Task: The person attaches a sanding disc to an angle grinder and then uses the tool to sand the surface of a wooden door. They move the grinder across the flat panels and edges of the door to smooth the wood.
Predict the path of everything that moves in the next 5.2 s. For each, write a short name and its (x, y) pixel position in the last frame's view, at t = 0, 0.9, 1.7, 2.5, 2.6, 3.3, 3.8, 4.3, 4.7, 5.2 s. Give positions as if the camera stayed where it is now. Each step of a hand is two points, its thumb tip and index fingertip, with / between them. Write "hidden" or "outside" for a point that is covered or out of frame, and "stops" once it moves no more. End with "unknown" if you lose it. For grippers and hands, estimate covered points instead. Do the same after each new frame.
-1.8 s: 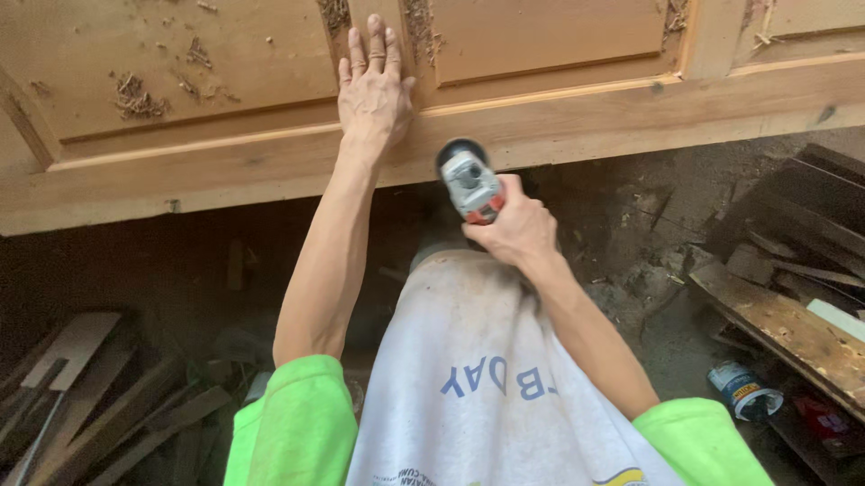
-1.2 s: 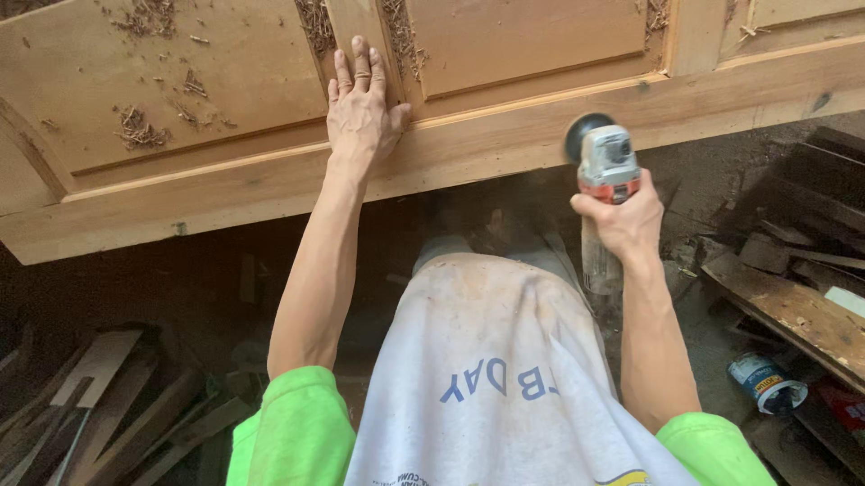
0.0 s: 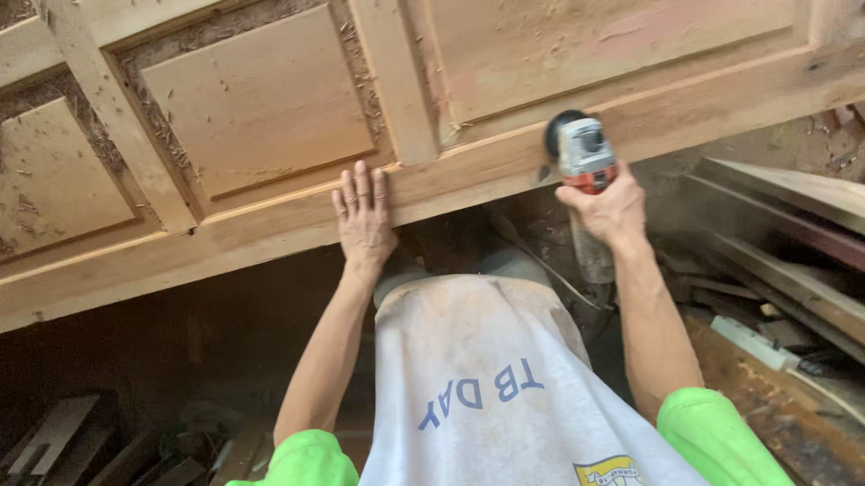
angle grinder with sanding disc: (589, 181) (461, 211) (466, 227) (509, 217) (490, 222) (352, 243) (514, 226) (730, 188) (633, 162) (563, 171)
left hand: (387, 225)/(376, 166) (387, 225)/(364, 188) (306, 206)/(320, 216) (271, 226)/(299, 218) (262, 231)/(291, 222) (271, 226)/(296, 228) (383, 203)/(339, 197) (445, 144)/(369, 125) (448, 134)/(403, 112) (473, 120)/(440, 94)
right hand: (562, 192)/(601, 165) (449, 237)/(471, 192) (442, 242)/(477, 208) (478, 232)/(512, 203) (465, 240)/(501, 207) (339, 268)/(366, 227) (493, 243)/(530, 210) (706, 195)/(719, 182) (621, 181)/(643, 140) (547, 189)/(571, 147)

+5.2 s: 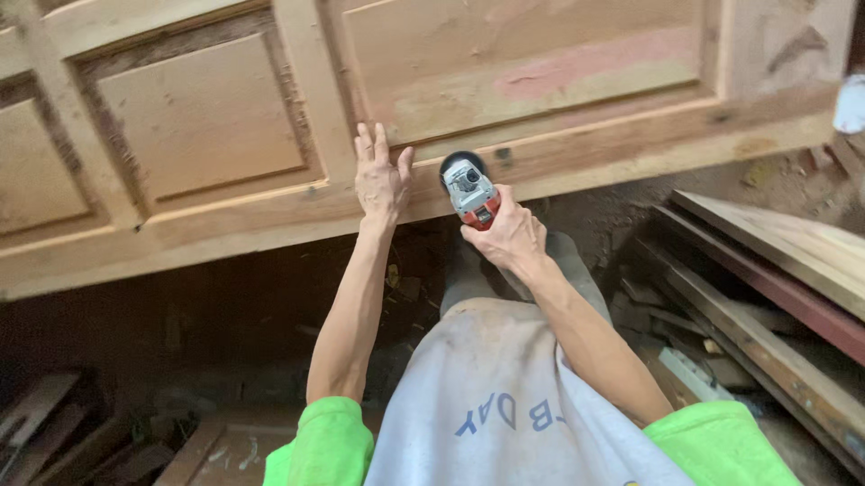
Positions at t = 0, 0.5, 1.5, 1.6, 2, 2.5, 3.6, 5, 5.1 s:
angle grinder with sanding disc: (482, 211) (560, 213) (653, 232) (619, 228) (696, 195) (634, 209) (601, 203) (747, 168) (757, 162)
left hand: (410, 151)/(378, 125) (465, 138)/(419, 62) (494, 122)/(447, 40) (495, 114)/(447, 33) (501, 108)/(458, 25) (506, 110)/(468, 31) (507, 113)/(469, 34) (483, 122)/(438, 49) (495, 118)/(450, 42)
right hand: (463, 228)/(494, 186) (539, 223)/(576, 197) (639, 235)/(659, 215) (606, 237)/(632, 205) (673, 193)/(697, 180) (613, 219)/(639, 192) (587, 215)/(610, 181) (725, 169)/(726, 162) (736, 163)/(736, 155)

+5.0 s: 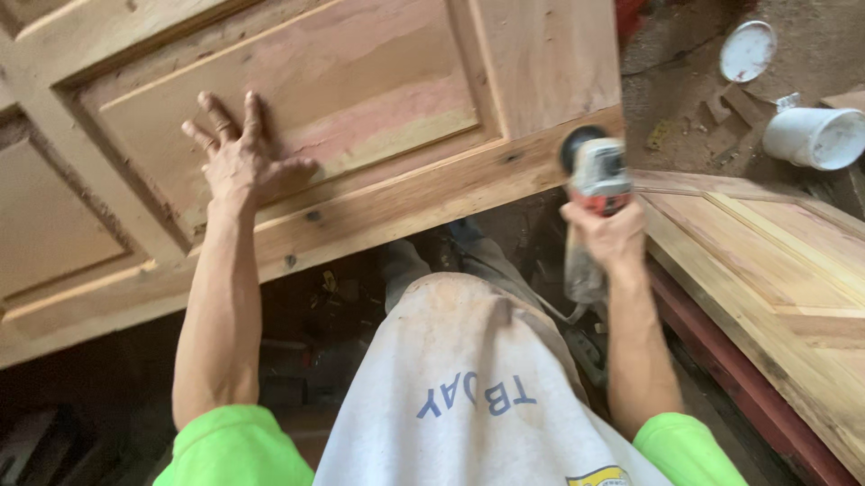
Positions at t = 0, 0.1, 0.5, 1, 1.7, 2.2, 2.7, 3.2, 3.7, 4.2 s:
angle grinder with sanding disc: (597, 203) (605, 197) (449, 222) (327, 302) (297, 331) (302, 338) (299, 344) (321, 344) (333, 323) (537, 268)
left hand: (313, 168)/(248, 93) (323, 164)/(256, 86) (333, 138)/(287, 99) (236, 283)/(256, 276) (208, 307)/(267, 278) (180, 315)/(215, 292) (190, 307)/(216, 289) (186, 303)/(216, 286) (236, 279)/(259, 268) (330, 237)/(351, 239)
right hand: (569, 206)/(583, 191) (578, 201)/(590, 185) (425, 241)/(460, 197) (316, 322)/(338, 277) (280, 350)/(306, 307) (280, 354)/(312, 312) (283, 360)/(306, 318) (302, 359)/(332, 322) (315, 337)/(347, 300) (512, 285)/(553, 249)

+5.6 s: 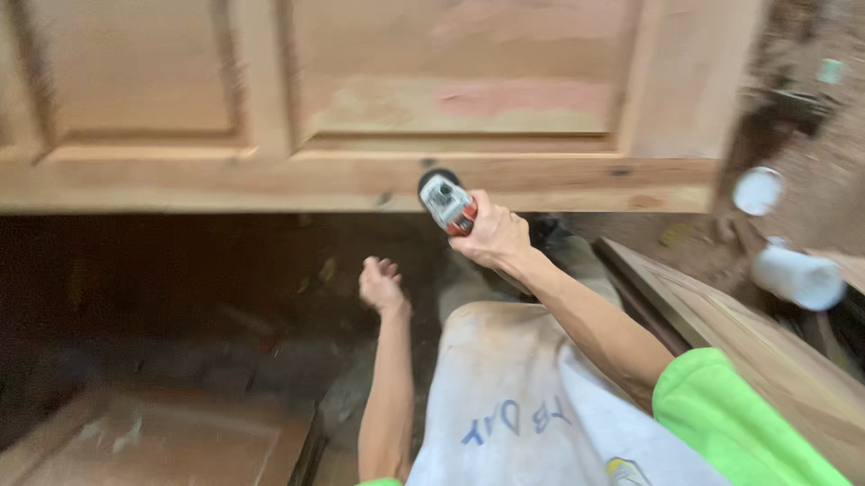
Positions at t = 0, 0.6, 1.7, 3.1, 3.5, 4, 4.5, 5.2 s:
angle grinder with sanding disc: (461, 221) (774, 49) outside outside outside outside outside outside
left hand: (369, 260)/(379, 259) (576, 37)/(541, 10) (594, 31)/(540, 23) outside outside outside outside outside
right hand: (455, 240)/(472, 198) (751, 68)/(774, 27) outside outside outside outside outside outside

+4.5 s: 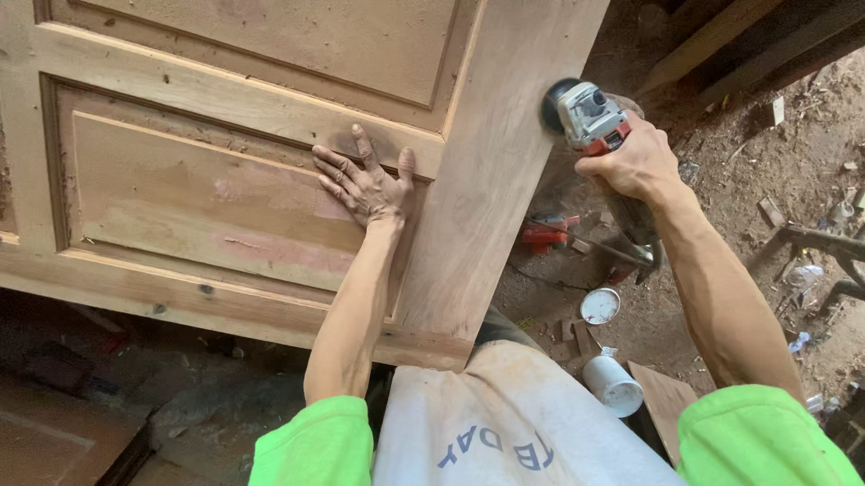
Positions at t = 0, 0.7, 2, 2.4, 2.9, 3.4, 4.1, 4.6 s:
angle grinder with sanding disc: (604, 140) (563, 87) outside outside outside outside outside (683, 64)
left hand: (408, 150)/(352, 125) (377, 138)/(355, 113) (377, 125)/(355, 98) (371, 124)/(350, 96) (372, 127)/(353, 99) (373, 131)/(354, 103) (378, 133)/(358, 105) (391, 144)/(370, 116)
right hand: (579, 167)/(607, 122) (549, 124)/(564, 83) outside outside outside outside (693, 9)/outside (663, 101)/(688, 64)

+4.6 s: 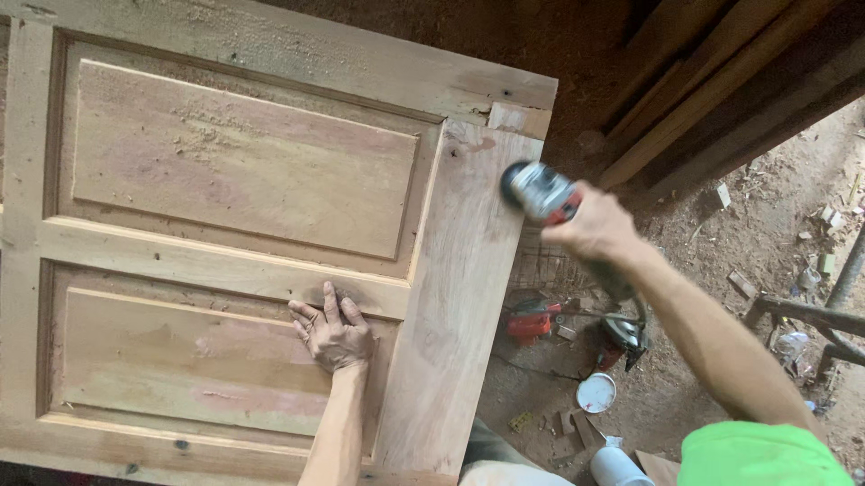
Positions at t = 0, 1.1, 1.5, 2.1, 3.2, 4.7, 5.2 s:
angle grinder with sanding disc: (561, 209) (554, 115) (477, 105) (484, 90) (481, 286) (558, 347) (544, 427)
left hand: (346, 298)/(326, 279) (425, 303)/(428, 275) (416, 289)/(423, 265) (417, 282)/(416, 255) (391, 285)/(390, 253) (428, 285)/(401, 260) (441, 311)/(390, 262)
right hand: (551, 240)/(568, 206) (534, 135)/(553, 118) (462, 121)/(491, 97) (463, 120)/(483, 96) (480, 313)/(483, 269) (551, 386)/(564, 340) (549, 461)/(544, 403)

